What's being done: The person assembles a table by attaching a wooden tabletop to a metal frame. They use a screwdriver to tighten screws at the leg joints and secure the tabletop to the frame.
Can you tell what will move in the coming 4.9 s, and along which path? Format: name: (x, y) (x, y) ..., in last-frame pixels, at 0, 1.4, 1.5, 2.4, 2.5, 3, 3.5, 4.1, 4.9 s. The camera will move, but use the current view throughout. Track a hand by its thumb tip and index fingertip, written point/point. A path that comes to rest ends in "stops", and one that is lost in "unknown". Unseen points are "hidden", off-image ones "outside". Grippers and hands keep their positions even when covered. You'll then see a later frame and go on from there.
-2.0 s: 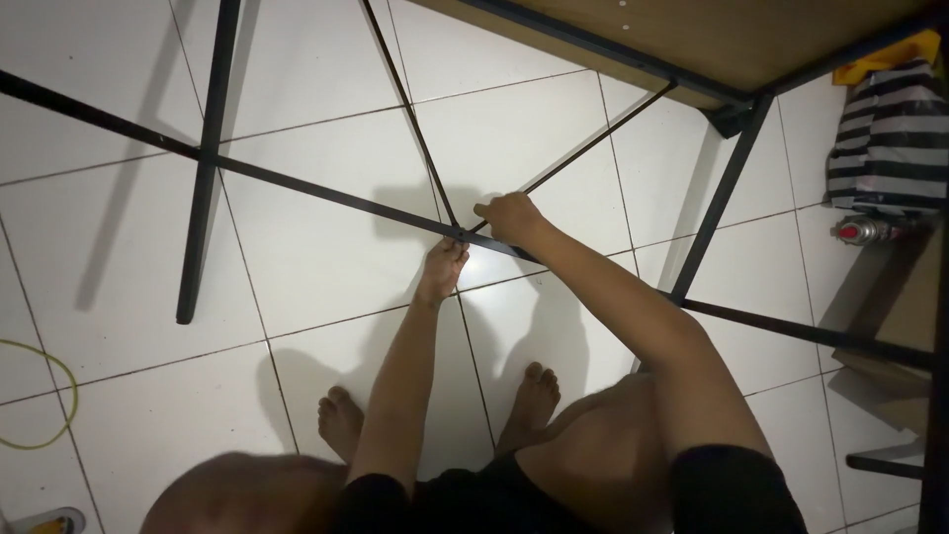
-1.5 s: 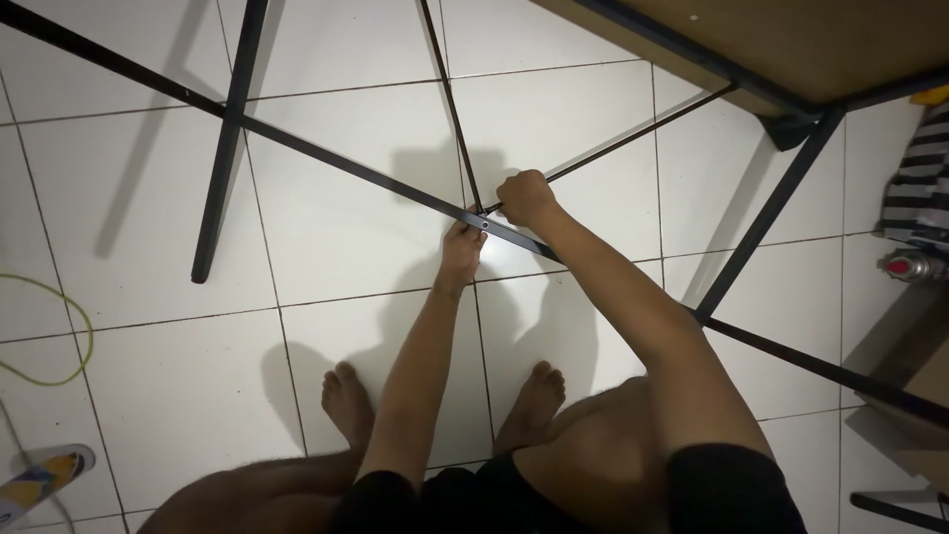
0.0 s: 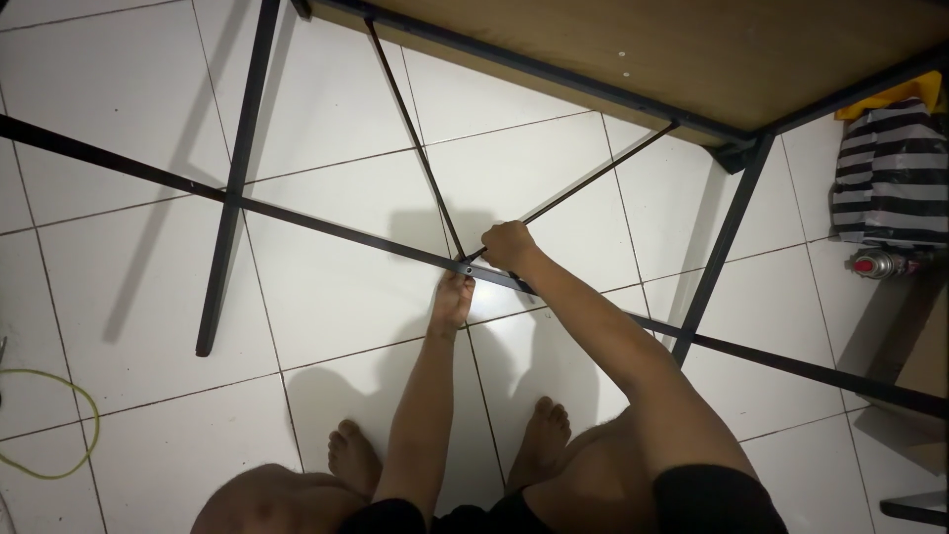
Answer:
black and orange screwdriver: (519, 280) hidden hidden (442, 254) (435, 279) (419, 330) (432, 349) stops
thin black metal brace rod: (575, 188) (578, 186) (577, 186) (553, 197) stops
small black bolt: hidden (465, 302) (465, 302) (465, 302) (465, 302) (465, 302) (463, 305) (444, 272) (437, 241)
small black nut: hidden hidden hidden hidden hidden (393, 253) (402, 253) (399, 239) (425, 239)
left hand: (462, 265)/(465, 253) (441, 257)/(449, 266) (428, 257)/(439, 271) (408, 263)/(417, 256) (401, 262)/(409, 255) (386, 259)/(393, 252) (395, 261)/(400, 250) (388, 241)/(402, 229) (423, 242)/(433, 230)
right hand: (487, 258)/(497, 255) (487, 255)/(494, 246) (487, 257)/(493, 246) (463, 243)/(464, 229) (451, 267)/(454, 253) (431, 323)/(445, 308) (463, 313)/(462, 298) (433, 282)/(436, 275) (448, 245)/(441, 242)

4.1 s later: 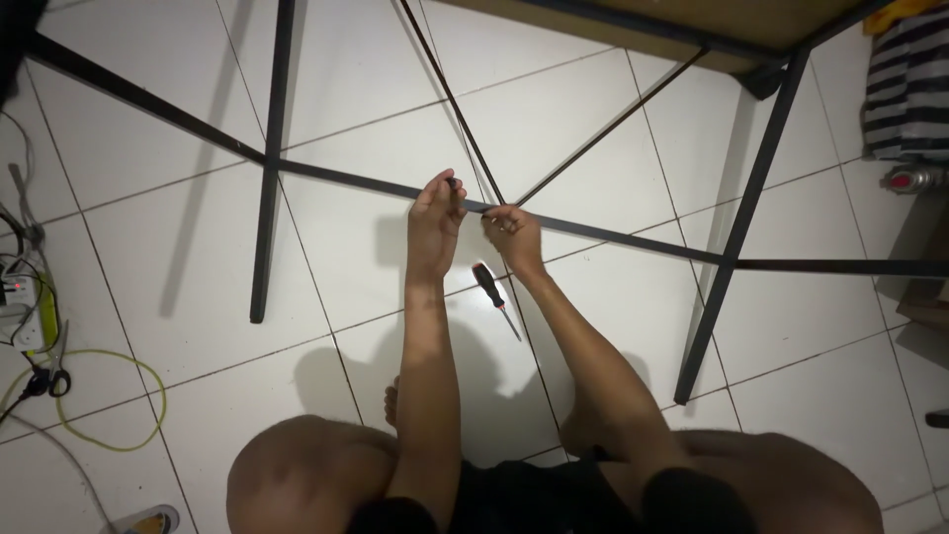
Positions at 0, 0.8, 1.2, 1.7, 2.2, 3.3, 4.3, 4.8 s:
small black bolt: (491, 218) (494, 179) (494, 182) (486, 176) (479, 170) (474, 171) (470, 159) (452, 166)
small black nut: (451, 182) (484, 177) hidden hidden hidden hidden hidden hidden
left hand: (441, 185)/(452, 173) (482, 180)/(490, 168) (483, 178)/(488, 167) (478, 179)/(480, 163) (471, 174)/(470, 158) (472, 175)/(470, 161) (466, 167)/(466, 155) (448, 170)/(447, 156)
right hand: (482, 227)/(484, 220) (510, 179)/(502, 177) (510, 181)/(502, 178) (498, 174)/(492, 175) (490, 167)/(486, 166) (486, 170)/(482, 163) (480, 151)/(477, 175) (469, 148)/(471, 176)

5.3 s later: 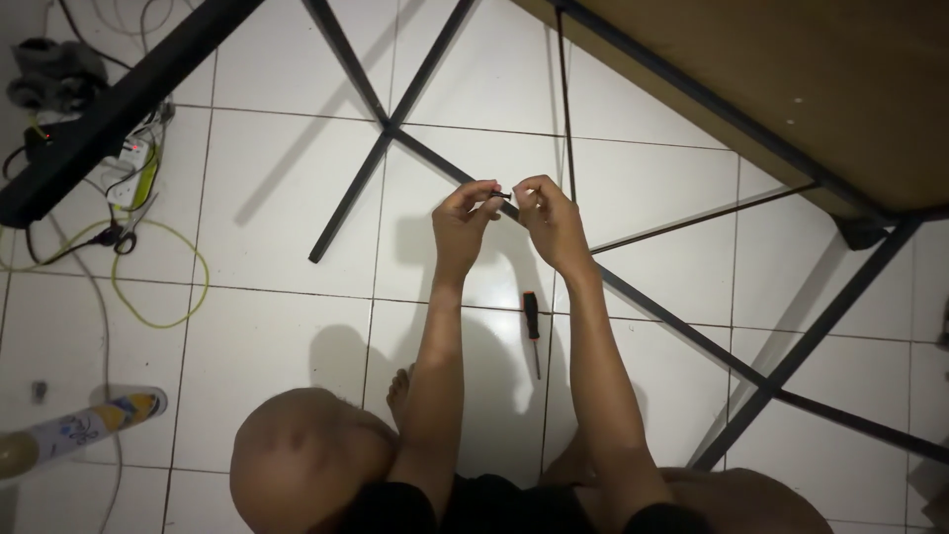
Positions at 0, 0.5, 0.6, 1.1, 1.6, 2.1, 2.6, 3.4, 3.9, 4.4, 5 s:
black and orange screwdriver: (532, 328) (532, 328) (532, 328) (539, 321) (653, 274) outside outside outside outside outside outside
small black bolt: (503, 194) (453, 214) (453, 217) (441, 203) (441, 203) (441, 203) (441, 203) (441, 203) (441, 203) hidden hidden
left hand: (497, 198)/(495, 185) (448, 213)/(444, 207) (450, 215)/(446, 212) (436, 200)/(433, 198) (568, 210)/(568, 199) (874, 178)/(885, 164) (908, 192)/(907, 191) (875, 236)/(878, 233) (915, 220)/(915, 208) outside (847, 147)/(846, 142)
right hand: (523, 194)/(518, 197) (508, 241)/(507, 230) (511, 261)/(510, 252) (528, 318)/(546, 295) (638, 289)/(648, 253) (937, 299)/outside outside outside outside outside outside

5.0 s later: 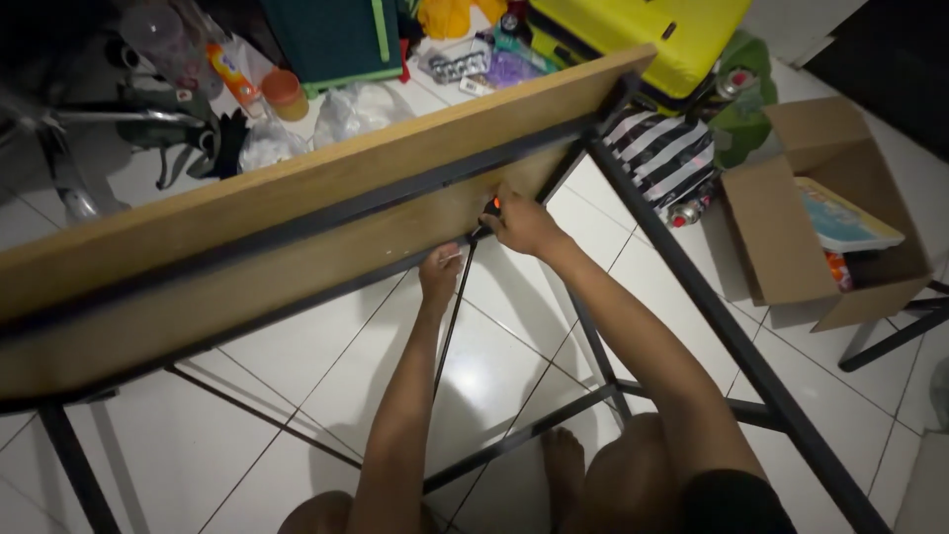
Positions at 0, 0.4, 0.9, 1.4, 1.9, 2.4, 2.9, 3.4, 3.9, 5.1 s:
thin black metal brace rod: (451, 326) (451, 326) (451, 326) (451, 326) (463, 336) (477, 348) (493, 361) (509, 360) (464, 363) (477, 359)
left hand: (458, 255)/(455, 247) (462, 261)/(459, 251) (461, 251)/(460, 245) (464, 238)/(467, 235) (475, 215)/(498, 211) (470, 214)/(493, 207) (475, 223)/(486, 211) (479, 256)/(475, 247) (475, 260)/(475, 245) (472, 256)/(468, 248)

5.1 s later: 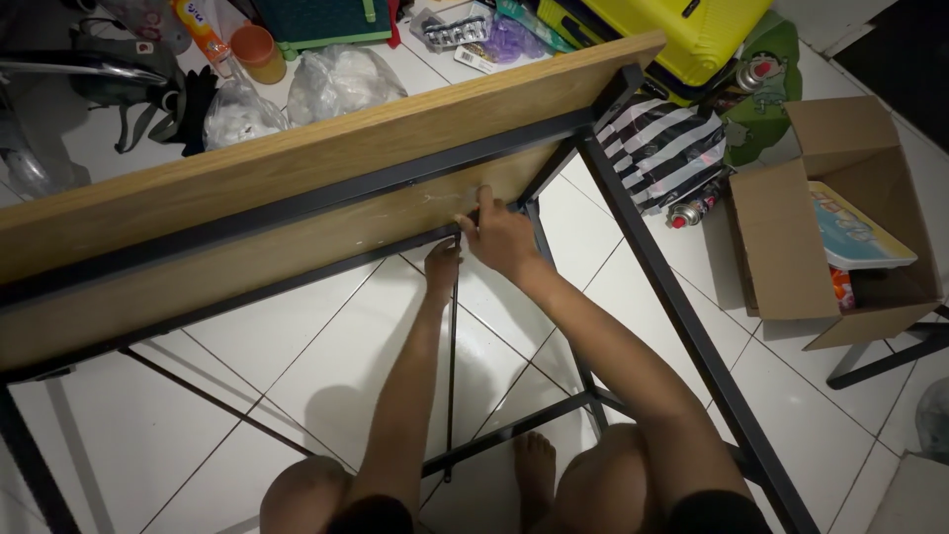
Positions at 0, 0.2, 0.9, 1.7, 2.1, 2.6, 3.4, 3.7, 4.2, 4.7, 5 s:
black and orange screwdriver: (474, 217) (472, 218) (471, 220) (473, 213) (473, 211) (480, 215) (500, 224) (506, 256) (490, 308) (489, 311) (476, 319)
left hand: (456, 246)/(453, 236) (465, 243)/(461, 232) (472, 229)/(467, 205) (471, 221)/(461, 201) (461, 232)/(446, 221) (453, 234)/(457, 223) (464, 228)/(469, 236) (468, 222)/(469, 215) (469, 202)/(470, 201) (468, 227)/(469, 224) (454, 262)/(454, 251)
right hand: (462, 220)/(483, 200) (469, 224)/(483, 191) (478, 232)/(469, 195) (471, 219)/(482, 208) (473, 211)/(482, 197) (478, 216)/(484, 193) (513, 213)/(514, 200) (514, 249)/(525, 241) (512, 306)/(505, 293) (511, 311)/(506, 299) (481, 327)/(484, 304)

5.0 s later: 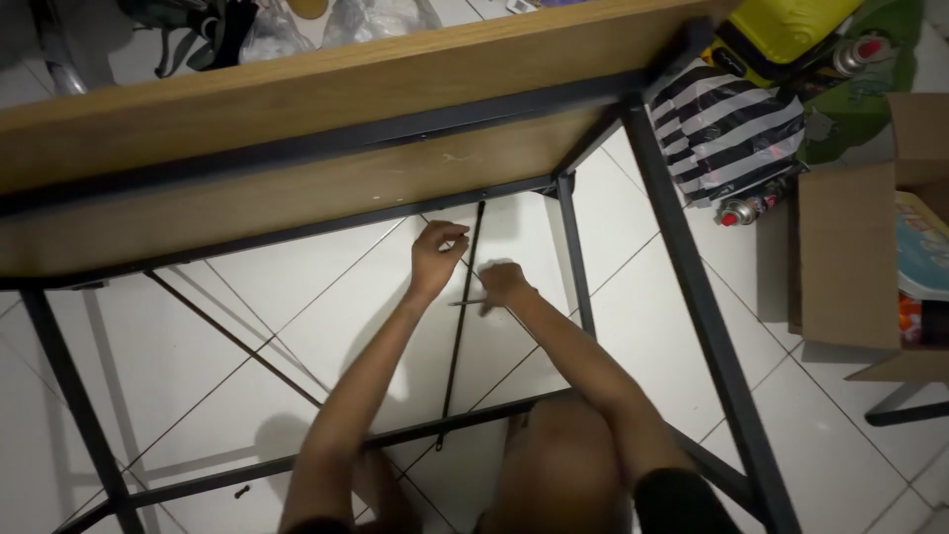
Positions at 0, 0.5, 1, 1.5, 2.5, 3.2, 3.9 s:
black and orange screwdriver: (483, 301) (509, 288) stops
thin black metal brace rod: (461, 323) (461, 323) (460, 339) (429, 356) (357, 363) (273, 400) (258, 408)
small black bolt: (452, 242) (421, 248) (397, 259) hidden hidden hidden hidden
left hand: (463, 242)/(464, 230) (413, 252)/(418, 238) (388, 261)/(397, 246) (358, 256)/(365, 244) (298, 229)/(320, 234) (182, 308)/(219, 314) (125, 338)/(154, 335)
right hand: (490, 310)/(496, 288) (490, 277)/(506, 258) (460, 258)/(473, 262) (411, 280)/(417, 269) (337, 291)/(340, 282) (251, 342)/(242, 326) (222, 350)/(214, 335)

